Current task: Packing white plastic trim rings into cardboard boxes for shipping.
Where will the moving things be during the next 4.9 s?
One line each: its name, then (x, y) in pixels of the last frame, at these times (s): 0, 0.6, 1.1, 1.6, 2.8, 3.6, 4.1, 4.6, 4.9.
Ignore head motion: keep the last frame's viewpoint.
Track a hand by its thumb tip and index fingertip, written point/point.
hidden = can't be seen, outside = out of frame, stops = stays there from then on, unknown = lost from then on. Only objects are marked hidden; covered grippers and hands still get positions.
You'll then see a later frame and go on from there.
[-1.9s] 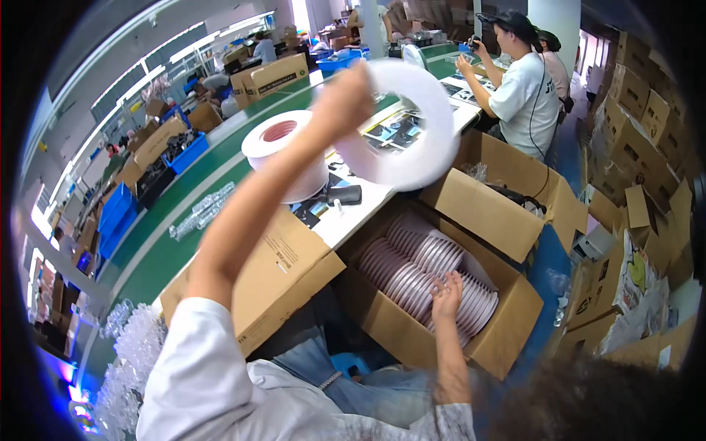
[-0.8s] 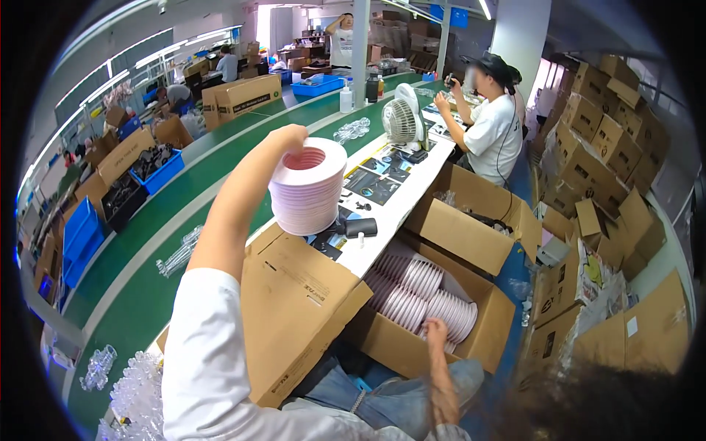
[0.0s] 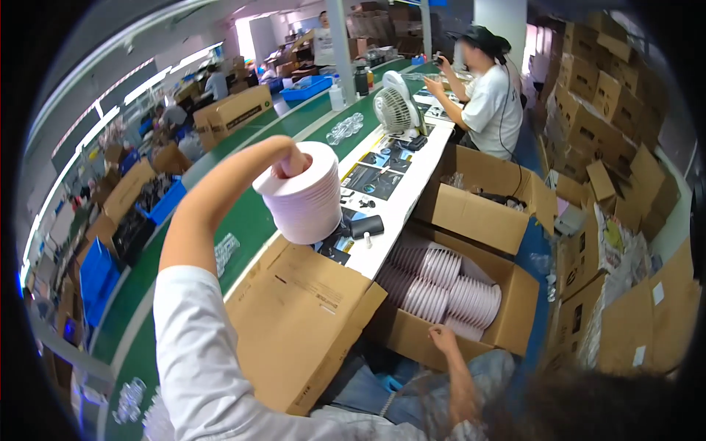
left hand: (296, 190)/(303, 190) (272, 194)/(277, 192) (244, 209)/(250, 207) (271, 201)/(273, 201) (306, 101)/(301, 106) (433, 320)/(436, 317) (439, 310)/(438, 307) (450, 305)/(449, 311) (450, 311)/(449, 303)
right hand: (431, 331)/(429, 330) (423, 336)/(422, 335) (422, 341)/(423, 338) (420, 342)/(422, 339) (414, 334)/(416, 335) (453, 319)/(455, 317) (473, 312)/(472, 314) (459, 293)/(452, 303) (456, 297)/(448, 308)

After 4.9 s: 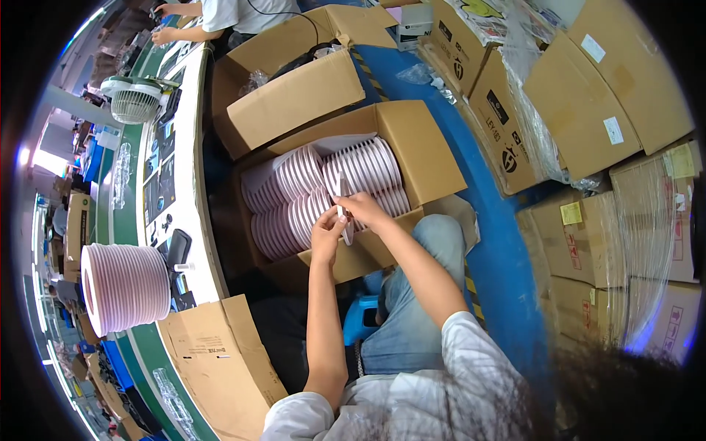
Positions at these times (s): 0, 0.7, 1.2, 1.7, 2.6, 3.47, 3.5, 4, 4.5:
white plastic trim ring: (343, 209) (318, 219) (314, 222) (303, 219) (305, 214) (309, 200) (306, 198) (309, 208) (305, 206)
white plastic trim ring: (347, 207) (348, 190) (344, 195) (344, 174) (349, 186) (324, 179) (337, 162) (331, 185) (325, 189)
left hand: (344, 216)/(339, 206) (292, 222)/(303, 215) (315, 222)/(317, 222) (307, 223)/(307, 216) (304, 222)/(307, 216) (305, 210)/(302, 209) stops
right hand: (337, 199)/(340, 214) (354, 179)/(344, 189) (355, 180)/(343, 191) (363, 188)/(352, 171) (357, 189)/(351, 186) (336, 198)/(339, 192) (341, 189)/(344, 183) (345, 201)/(347, 196) (342, 198)/(343, 193)

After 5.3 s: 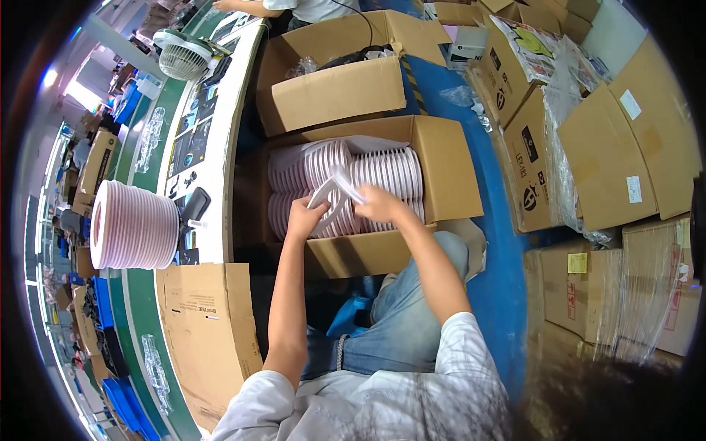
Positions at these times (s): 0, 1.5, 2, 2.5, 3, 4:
white plastic trim ring: (325, 203) (322, 176) (331, 183) (332, 191) (317, 199) (304, 142)
white plastic trim ring: (347, 186) (356, 198) (367, 203) (371, 201) (331, 194) (314, 138)
left hand: (325, 207)/(322, 208) (335, 204)/(329, 200) (338, 205)/(331, 202) (335, 212)/(329, 211) (294, 211)/(307, 197) (293, 127)/(284, 105)
right hand: (358, 201)/(359, 192) (355, 201)/(353, 205) (358, 201)/(359, 207) (364, 198)/(360, 204) (360, 193)/(350, 192) (384, 170)/(367, 168)

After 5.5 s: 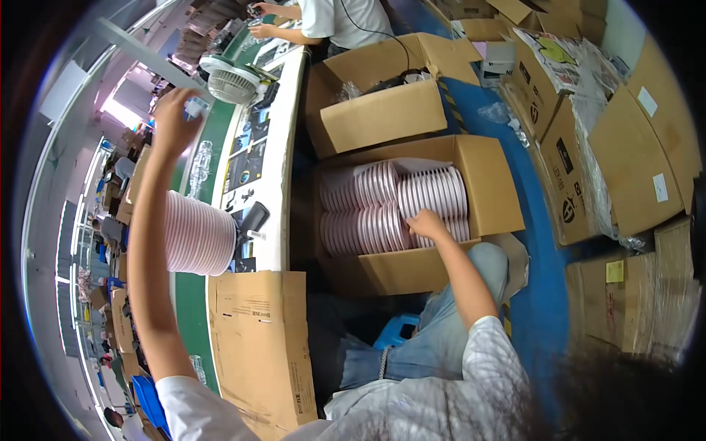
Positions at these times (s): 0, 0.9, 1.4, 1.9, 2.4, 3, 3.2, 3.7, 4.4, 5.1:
white plastic trim ring: hidden hidden (395, 201) (413, 232) (391, 233) (380, 229) (381, 222) (375, 222) (399, 195) (395, 218)
white plastic trim ring: hidden hidden (401, 202) (417, 229) (422, 208) (424, 193) (430, 179) (422, 188) (428, 168) (436, 170)
left hand: (202, 113)/(201, 95) (400, 249)/(404, 237) (394, 214)/(393, 215) (414, 228)/(416, 226) (372, 238)/(385, 232) (389, 237)/(387, 231) (390, 233)/(385, 230) (390, 234)/(380, 229) (393, 213)/(389, 212) (389, 226)/(386, 226)
right hand: (411, 218)/(418, 227) (425, 217)/(425, 213) (411, 197)/(406, 214) (407, 209)/(412, 225) (430, 193)/(422, 206) (438, 193)/(424, 193) (449, 183)/(430, 175) (429, 196)/(422, 184) (434, 190)/(434, 186) (415, 211)/(420, 205)

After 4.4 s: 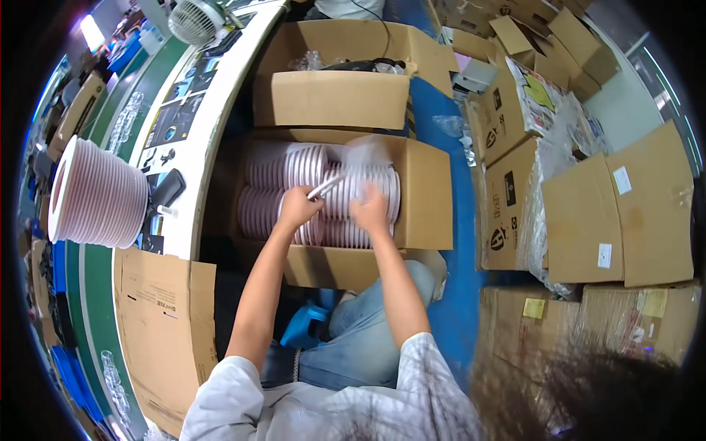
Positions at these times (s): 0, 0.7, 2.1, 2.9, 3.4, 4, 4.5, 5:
white plastic trim ring: (328, 187) (319, 211) (305, 148) (315, 202) (322, 192) (313, 204) (326, 231) (333, 231)
white plastic trim ring: (367, 168) (376, 173) (351, 201) (352, 234) (353, 213) (314, 207) (327, 233) (356, 207)
left hand: (317, 205)/(313, 203) (310, 219)/(307, 218) (315, 199)/(313, 195) (326, 216)/(321, 211) (308, 214)/(302, 214) (291, 205)/(301, 201) (304, 215)/(319, 225) (321, 221)/(327, 226)
right hand: (368, 193)/(369, 188) (342, 211)/(349, 205) (351, 223)/(347, 219) (349, 221)/(347, 221) (352, 207)/(344, 212) (342, 211)/(362, 183) (334, 219)/(334, 193) (342, 212)/(345, 188)

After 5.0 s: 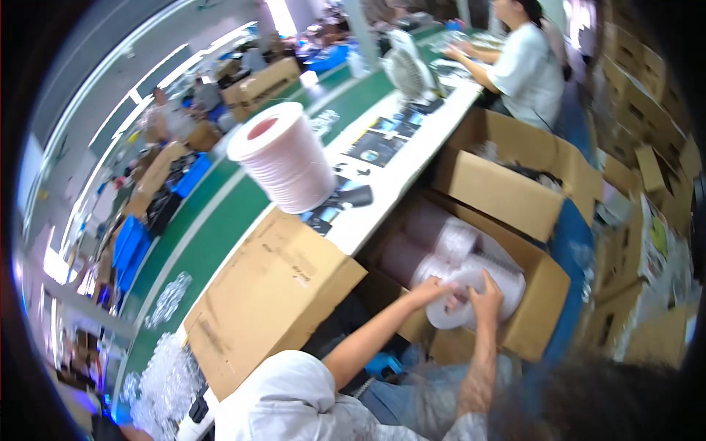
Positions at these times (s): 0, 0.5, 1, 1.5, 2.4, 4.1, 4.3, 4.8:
white plastic trim ring: (456, 300) (460, 264) (304, 90) (272, 121) (261, 124) stops
white plastic trim ring: (483, 289) (463, 265) (310, 93) (276, 125) hidden hidden hidden hidden
left hand: (454, 286)/(455, 292) (458, 244)/(460, 236) (284, 83)/(278, 78) (263, 132)/(254, 132) (278, 64)/(276, 47) (455, 290)/(450, 297) (458, 297)/(455, 303) (466, 297)/(456, 304)
right hand: (471, 288)/(483, 269) (475, 274)/(492, 259) (478, 281)/(474, 284) (470, 289)/(470, 291) (456, 291)/(460, 293) (464, 287)/(452, 296) (473, 289)/(461, 291) (479, 290)/(467, 290)

